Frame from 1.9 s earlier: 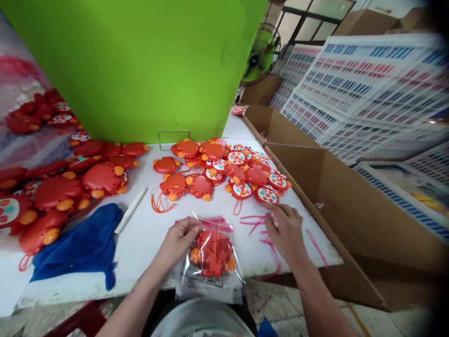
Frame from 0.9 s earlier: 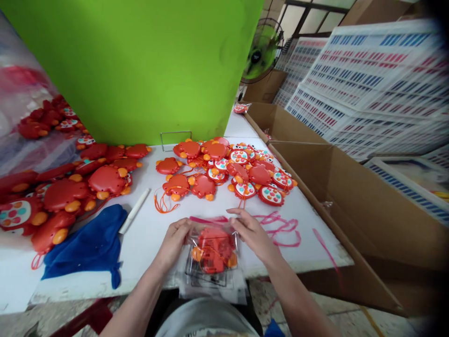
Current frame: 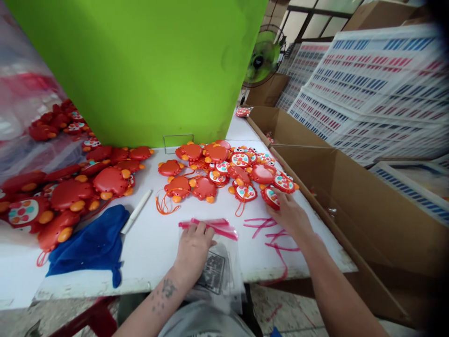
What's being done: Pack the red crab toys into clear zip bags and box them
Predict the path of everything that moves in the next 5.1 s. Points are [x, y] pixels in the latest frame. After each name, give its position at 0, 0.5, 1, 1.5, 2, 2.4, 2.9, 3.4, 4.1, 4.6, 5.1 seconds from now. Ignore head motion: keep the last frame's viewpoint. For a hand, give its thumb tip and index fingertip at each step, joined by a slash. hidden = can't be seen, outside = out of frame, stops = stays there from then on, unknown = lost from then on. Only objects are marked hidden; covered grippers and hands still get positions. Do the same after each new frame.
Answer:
red crab toy: [272, 198] [254, 214] [234, 219] [233, 222] [215, 243] [214, 236] [212, 261] [215, 267] [217, 253] stops
clear zip bag: [214, 259] [214, 259] [214, 259] [215, 261] [211, 270] [211, 266] [211, 256] [215, 264] [213, 253] [214, 253] [213, 250]
pink peel-off strip: hidden hidden hidden hidden hidden hidden [209, 222] [232, 217] [254, 212] hidden hidden
left hand: [210, 242]/[210, 237] [211, 237]/[212, 229] [213, 241]/[211, 235] [213, 237]/[214, 230] [215, 238]/[215, 236] [214, 237]/[212, 240] [200, 230]/[196, 217] [207, 234]/[213, 226] [197, 226]/[201, 226] [200, 228]/[199, 235] [198, 230]/[202, 225]
right hand: [270, 204]/[274, 189] [253, 216]/[257, 206] [234, 218]/[237, 202] [240, 207]/[235, 198] [213, 217]/[204, 210] [228, 228]/[221, 217] [233, 222]/[228, 209] [212, 227]/[203, 214] [269, 206]/[264, 205] [251, 210]/[248, 207] [234, 225]/[234, 225]

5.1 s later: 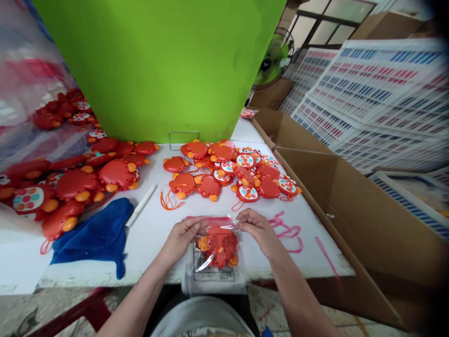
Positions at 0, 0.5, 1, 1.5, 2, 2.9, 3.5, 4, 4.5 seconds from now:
red crab toy: [220, 247] [223, 249] [221, 253] [218, 244] [222, 243] [220, 243] [223, 244] [222, 250] [227, 256]
clear zip bag: [217, 246] [220, 247] [218, 251] [215, 244] [221, 241] [220, 241] [221, 237] [220, 247] [225, 259]
left hand: [203, 226]/[207, 222] [201, 223]/[192, 242] [200, 224]/[193, 243] [193, 218]/[188, 238] [215, 223]/[214, 210] [208, 226]/[219, 221] [192, 213]/[196, 200] [207, 225]/[208, 227] [200, 230]/[198, 235]
right hand: [238, 224]/[238, 224] [237, 222]/[234, 216] [231, 225]/[234, 231] [233, 223]/[231, 209] [235, 223]/[230, 216] [211, 253]/[206, 223] [230, 252]/[223, 219] [240, 228]/[229, 220] [249, 235]/[245, 236]

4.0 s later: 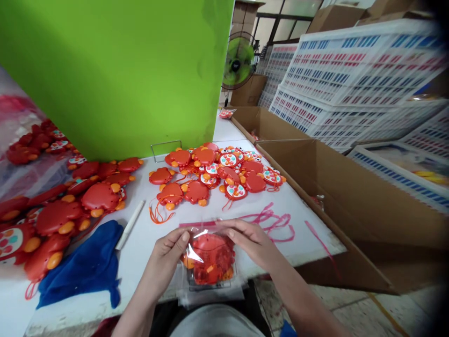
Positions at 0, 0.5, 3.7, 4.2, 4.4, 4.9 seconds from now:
clear zip bag: [210, 255] [215, 266] hidden hidden hidden hidden
red crab toy: [235, 191] [235, 191] [204, 213] [204, 228] [203, 229] [209, 256]
clear zip bag: hidden hidden hidden [222, 251] [221, 253] [210, 258]
left hand: [192, 235]/[196, 237] [186, 241]/[186, 246] unknown
right hand: [226, 231]/[216, 225] [237, 236]/[234, 238] [203, 210]/[199, 197] [214, 212]/[213, 208] [215, 221]/[208, 208] [223, 216]/[214, 205]

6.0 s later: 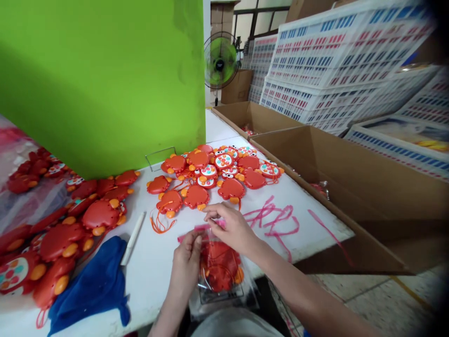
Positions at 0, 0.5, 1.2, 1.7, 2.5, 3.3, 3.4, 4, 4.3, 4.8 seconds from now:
red crab toy: [220, 265] [222, 268] [211, 258] [211, 258] [216, 258] [330, 169] hidden hidden hidden hidden
clear zip bag: [221, 265] [223, 269] [210, 259] [211, 259] [214, 258] [326, 169] hidden hidden hidden hidden
red crab toy: [232, 189] [232, 189] [232, 189] [232, 189] [232, 189] [230, 190] [229, 189] [231, 198] [233, 195] [219, 216]
pink peel-off strip: [208, 225] [230, 213] [255, 199] stops
left hand: [202, 237]/[206, 232] [203, 239]/[208, 236] [182, 236]/[177, 229] [195, 238]/[191, 244] [183, 242]/[180, 250] [206, 242]/[202, 240] [205, 242]/[202, 241] [203, 234]/[200, 233] [203, 237]/[203, 240] [203, 237]/[204, 228]
right hand: [210, 222]/[200, 214] [208, 225]/[199, 221] [275, 189]/[272, 178] [218, 230]/[217, 232] [234, 222]/[231, 224] [237, 187]/[239, 176] [231, 190]/[234, 178] [230, 202]/[235, 190] [234, 198]/[239, 186] [223, 220]/[221, 202]

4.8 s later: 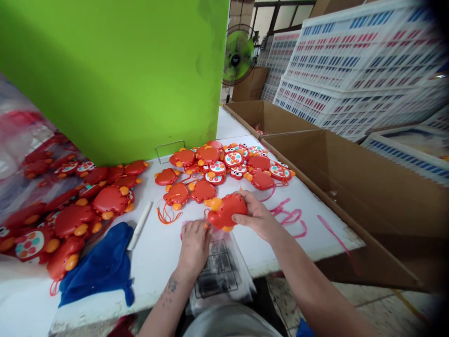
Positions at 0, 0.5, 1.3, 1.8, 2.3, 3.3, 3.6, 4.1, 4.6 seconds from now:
red crab toy: [227, 212] [210, 217] [209, 224] [216, 259] [218, 254] [222, 251] stops
clear zip bag: [215, 265] [217, 265] [218, 264] [216, 257] [216, 249] [222, 254] [222, 254] [218, 256] [220, 250]
pink peel-off strip: hidden hidden hidden hidden [210, 220] [251, 203] [265, 198] hidden hidden
left hand: [208, 231]/[210, 223] [211, 231]/[209, 228] [209, 230]/[208, 234] [202, 231]/[199, 228] [202, 229]/[202, 233] [205, 229]/[207, 226] [207, 230]/[209, 226] [206, 231]/[208, 228] [196, 235]/[198, 240]
right hand: [232, 216]/[230, 198] [209, 208]/[202, 202] [224, 220]/[214, 209] [225, 216]/[218, 201] [227, 217]/[221, 200] [264, 196]/[260, 195] [286, 194]/[284, 186] [228, 222]/[226, 222] [238, 224]/[238, 224]

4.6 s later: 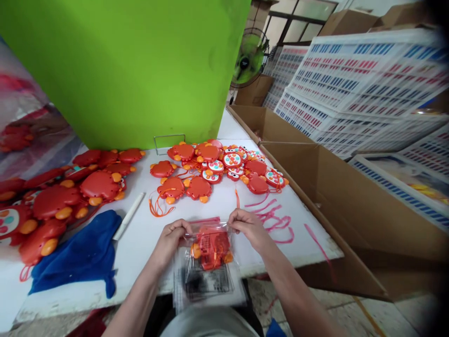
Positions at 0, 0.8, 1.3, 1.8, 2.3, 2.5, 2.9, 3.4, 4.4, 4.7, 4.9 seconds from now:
red crab toy: [213, 247] [310, 163] hidden hidden hidden hidden hidden hidden hidden hidden hidden
clear zip bag: [210, 248] [315, 164] hidden hidden hidden hidden hidden hidden hidden hidden hidden
red crab toy: [257, 184] [257, 184] [254, 183] [255, 187] [228, 224] [212, 211] [208, 218] [203, 229] [205, 237] [206, 239] [206, 241]
left hand: [188, 230]/[189, 236] [205, 238]/[206, 233] [201, 238]/[203, 235] [206, 240]/[201, 238] [203, 240]/[205, 228] [204, 240]/[204, 241] [204, 239]/[204, 237] [203, 235]/[201, 236] [204, 247]/[201, 238] [203, 244]/[201, 233] [202, 243]/[202, 225]
right hand: [231, 224]/[230, 224] [283, 184]/[289, 174] [248, 190]/[263, 173] [252, 193]/[260, 182] [237, 228]/[229, 209] [219, 209]/[215, 198] [209, 207]/[203, 199] [217, 212]/[212, 211] [220, 222]/[218, 207] [220, 221]/[221, 205] [220, 221]/[220, 204]

